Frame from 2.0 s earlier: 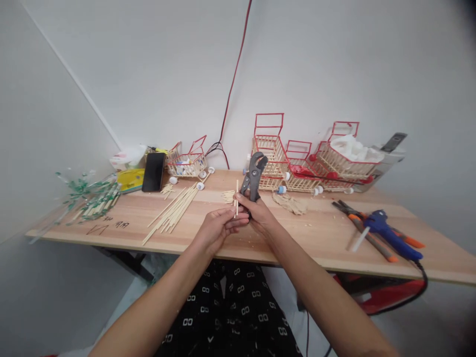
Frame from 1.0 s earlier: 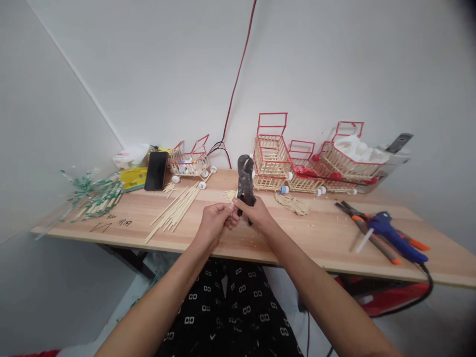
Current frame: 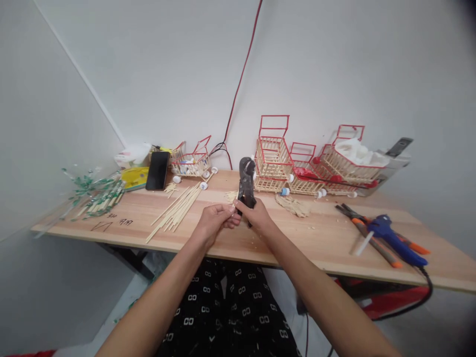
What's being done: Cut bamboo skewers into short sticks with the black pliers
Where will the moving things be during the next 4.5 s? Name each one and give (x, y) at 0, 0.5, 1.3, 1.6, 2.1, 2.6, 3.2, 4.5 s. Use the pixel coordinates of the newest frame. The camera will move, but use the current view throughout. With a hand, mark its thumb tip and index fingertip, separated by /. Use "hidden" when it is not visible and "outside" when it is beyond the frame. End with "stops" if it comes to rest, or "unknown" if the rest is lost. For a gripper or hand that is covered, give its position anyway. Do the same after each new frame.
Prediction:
black pliers: (246, 184) (236, 194) (226, 205) (222, 206) (220, 211) (219, 211) (218, 210) (223, 206)
bamboo skewer: (236, 201) (206, 181) (216, 194) (215, 196) (215, 202) (213, 203) (212, 202) (216, 195)
left hand: (237, 209)/(237, 214) (207, 195)/(208, 200) (209, 205)/(211, 212) (203, 210)/(205, 213) (200, 217)/(205, 216) (200, 217)/(205, 215) (200, 216)/(204, 215) (206, 208)/(208, 210)
right hand: (234, 201)/(240, 208) (236, 204)/(238, 215) (228, 215)/(233, 226) (222, 215)/(235, 229) (220, 216)/(235, 230) (220, 218)/(236, 230) (219, 218)/(235, 229) (222, 214)/(238, 222)

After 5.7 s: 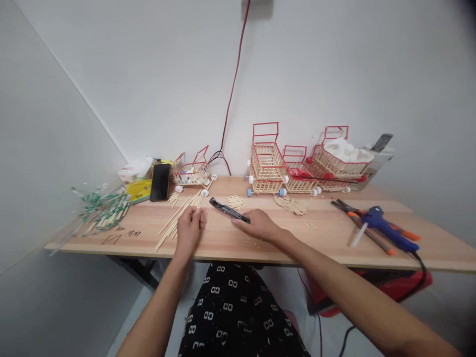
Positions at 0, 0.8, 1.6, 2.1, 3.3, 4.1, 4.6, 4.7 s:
black pliers: (229, 210) (244, 199) (257, 191) (258, 191) (263, 188) stops
bamboo skewer: (200, 201) (212, 203) (241, 205) (243, 205) (246, 207) stops
left hand: (202, 209)/(202, 218) (217, 201)/(216, 205) (241, 202)/(242, 205) (248, 207)/(246, 206) (253, 213)/(245, 210) (252, 211)/(245, 210) (252, 211)/(249, 212) (253, 214)/(251, 212)
right hand: (233, 221)/(246, 229) (244, 210)/(247, 222) (246, 208)/(246, 209) (247, 206)/(248, 207) (251, 201)/(254, 206) stops

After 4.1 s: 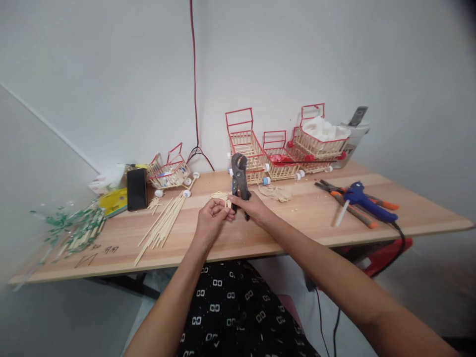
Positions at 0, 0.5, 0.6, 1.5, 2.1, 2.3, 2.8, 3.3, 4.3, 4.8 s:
black pliers: (239, 181) (240, 181) (240, 181) (239, 182) (236, 185) (236, 184) (236, 184) (233, 186) (194, 212) (198, 215)
bamboo skewer: (225, 204) (226, 208) (226, 207) (225, 206) (226, 207) (225, 206) (225, 207) (223, 206) (189, 240) (184, 251)
short bamboo stick: (230, 203) (230, 204) (230, 204) (229, 205) (229, 208) (228, 207) (228, 207) hidden hidden (186, 253)
left hand: (232, 208)/(225, 207) (231, 208)/(230, 209) (232, 211)/(231, 209) (231, 209)/(232, 211) (230, 209)/(231, 215) (230, 208)/(231, 215) (232, 210)/(232, 216) (230, 207)/(231, 216) (193, 240)/(195, 253) (180, 261)/(192, 266)
right hand: (228, 198)/(236, 202) (229, 197)/(236, 202) (229, 196)/(236, 202) (228, 198)/(235, 205) (226, 200)/(233, 208) (225, 201)/(234, 208) (226, 200)/(232, 207) (225, 201)/(232, 209) (191, 232)/(197, 236) (183, 243)/(192, 253)

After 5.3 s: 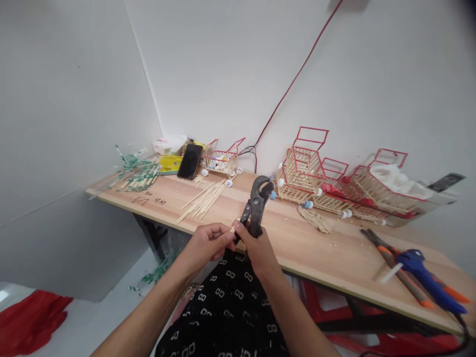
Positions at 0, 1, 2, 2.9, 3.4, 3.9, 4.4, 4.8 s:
black pliers: (256, 207) (249, 241) (237, 228) (242, 198) (319, 186) (301, 185) (293, 186) (282, 189)
bamboo skewer: (232, 229) (231, 228) (218, 224) (209, 213) (250, 187) hidden hidden hidden
short bamboo stick: (235, 230) (232, 229) (207, 231) hidden hidden hidden hidden hidden
left hand: (237, 234)/(233, 244) (232, 236)/(223, 249) (217, 229)/(209, 244) (212, 215)/(208, 228) (249, 190)/(247, 194) (252, 186)/(255, 187) (216, 185)/(213, 184) (192, 194)/(189, 199)
right hand: (235, 222)/(236, 234) (255, 250)/(252, 270) (239, 239)/(253, 257) (248, 208)/(254, 227) (320, 196)/(296, 203) (304, 196)/(287, 208) (297, 197)/(283, 210) (285, 201)/(278, 214)

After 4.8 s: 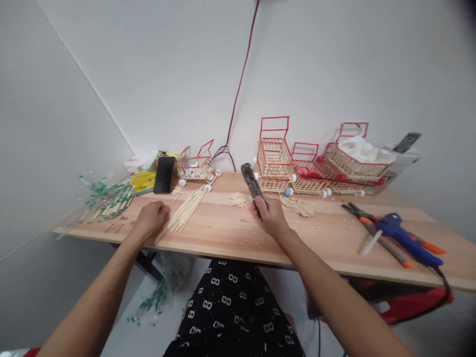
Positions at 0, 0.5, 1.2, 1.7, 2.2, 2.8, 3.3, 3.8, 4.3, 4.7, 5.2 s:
black pliers: (253, 185) (251, 187) (263, 182) (256, 185) (253, 189) (247, 196) (239, 207) (236, 206) (256, 188) (259, 185) (258, 185)
bamboo skewer: hidden (176, 202) (251, 203) (248, 201) (246, 204) (249, 187) (240, 191) (241, 191) (249, 201) stops
left hand: (168, 210)/(166, 216) (160, 212)/(160, 217) (252, 206)/(253, 212) (252, 212)/(246, 206) (251, 212)/(247, 197) (244, 215)/(242, 213) (243, 219)/(241, 220) (243, 218)/(241, 221) (244, 219)/(245, 214) (248, 221)/(242, 217) (242, 210)/(243, 212)
right hand: (256, 198)/(255, 212) (255, 197)/(254, 212) (249, 197)/(250, 201) (246, 201)/(251, 209) (242, 205)/(246, 214) (244, 206)/(244, 209) (244, 215)/(241, 215) (242, 215)/(243, 216) (247, 204)/(248, 206) stops

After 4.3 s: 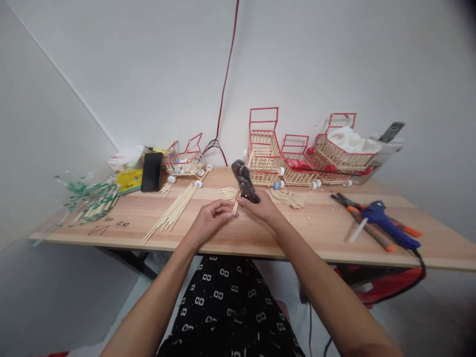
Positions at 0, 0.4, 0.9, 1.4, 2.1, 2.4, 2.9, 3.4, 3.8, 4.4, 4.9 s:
black pliers: (245, 182) (248, 179) (248, 179) (242, 183) (249, 212) (247, 211) (248, 215) (250, 217) (244, 215) (236, 222) (234, 223)
bamboo skewer: (239, 195) (240, 194) (239, 195) (236, 193) (239, 173) (240, 178) (242, 181) (245, 183) (242, 194) (231, 202) (229, 202)
short bamboo stick: (235, 208) (235, 208) (234, 208) (232, 203) (227, 200) (228, 203) (228, 205) (230, 207) (230, 211) (223, 221) (220, 222)
left hand: (234, 214)/(235, 209) (237, 216)/(232, 212) (232, 205)/(233, 207) (236, 207)/(235, 210) (230, 205)/(230, 212) (229, 207)/(231, 216) (226, 211)/(227, 220) (228, 213)/(229, 223) (228, 216)/(229, 225) (220, 225)/(221, 232) (217, 227)/(219, 235)
right hand: (237, 199)/(238, 200) (237, 198)/(238, 202) (236, 198)/(238, 201) (235, 198)/(236, 199) (251, 219)/(259, 237) (249, 219)/(254, 233) (251, 220)/(254, 235) (251, 220)/(257, 237) (247, 221)/(264, 239) (237, 227)/(261, 243) (235, 230)/(258, 244)

